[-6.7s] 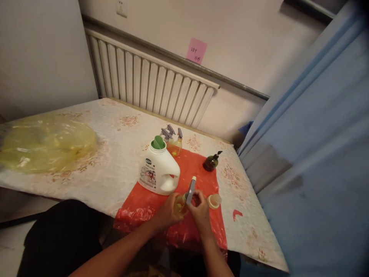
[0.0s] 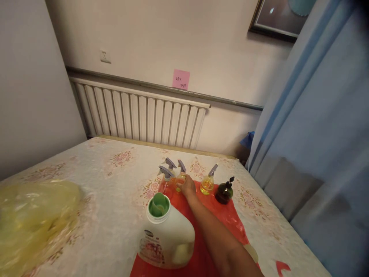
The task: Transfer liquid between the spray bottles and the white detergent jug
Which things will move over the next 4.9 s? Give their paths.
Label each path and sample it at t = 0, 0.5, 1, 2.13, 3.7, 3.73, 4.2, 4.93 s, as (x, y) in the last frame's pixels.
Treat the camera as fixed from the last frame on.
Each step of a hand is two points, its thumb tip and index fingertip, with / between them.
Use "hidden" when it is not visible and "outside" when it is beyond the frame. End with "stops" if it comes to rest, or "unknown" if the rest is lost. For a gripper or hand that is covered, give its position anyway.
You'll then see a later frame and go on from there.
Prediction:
clear amber spray bottle: (180, 183) (196, 189) (224, 268) outside outside outside outside outside
grey spray head with pink trigger: (182, 166) (200, 166) (234, 214) outside (202, 230) (202, 230) hidden hidden
white detergent jug: (165, 237) (165, 237) (165, 237) (165, 237) (165, 237) (165, 237) (164, 237) (145, 217)
right hand: (178, 183)/(183, 178) (195, 188)/(200, 182) (228, 270)/(230, 249) outside unknown

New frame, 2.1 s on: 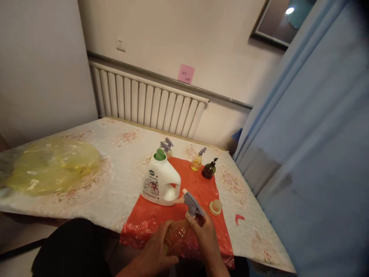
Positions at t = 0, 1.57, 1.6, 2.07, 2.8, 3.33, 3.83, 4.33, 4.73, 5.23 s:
clear amber spray bottle: (176, 237) (145, 227) (145, 227) (143, 227) (130, 235) (150, 206) (160, 188) (161, 195) (160, 198) (158, 199)
grey spray head with pink trigger: (192, 205) (186, 189) (186, 189) hidden hidden hidden (182, 186) stops
white detergent jug: (160, 182) (160, 182) (160, 182) (160, 182) (149, 164) (183, 165) (202, 198) (194, 206) (194, 211) (193, 211)
left hand: (173, 260)/(176, 223) (148, 240)/(146, 214) (148, 239)/(145, 214) (145, 240)/(142, 215) (133, 248)/(130, 221) (151, 219)/(150, 196) (160, 198)/(160, 181) (156, 208)/(160, 189) (154, 213)/(160, 187) (154, 212)/(162, 190)

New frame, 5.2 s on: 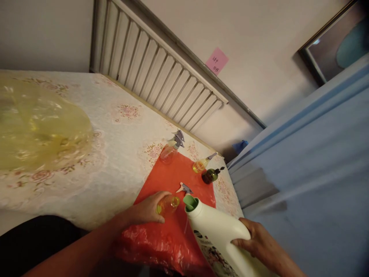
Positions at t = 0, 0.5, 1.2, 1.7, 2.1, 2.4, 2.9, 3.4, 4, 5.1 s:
white detergent jug: (223, 239) (221, 240) (225, 240) (226, 239) (227, 238) (227, 237) (226, 236) (225, 232) (225, 229) hidden
right hand: (233, 240)/(234, 237) (230, 239)/(231, 235) (231, 235)/(232, 230) (232, 233)/(233, 229) (233, 231)/(234, 226) stops

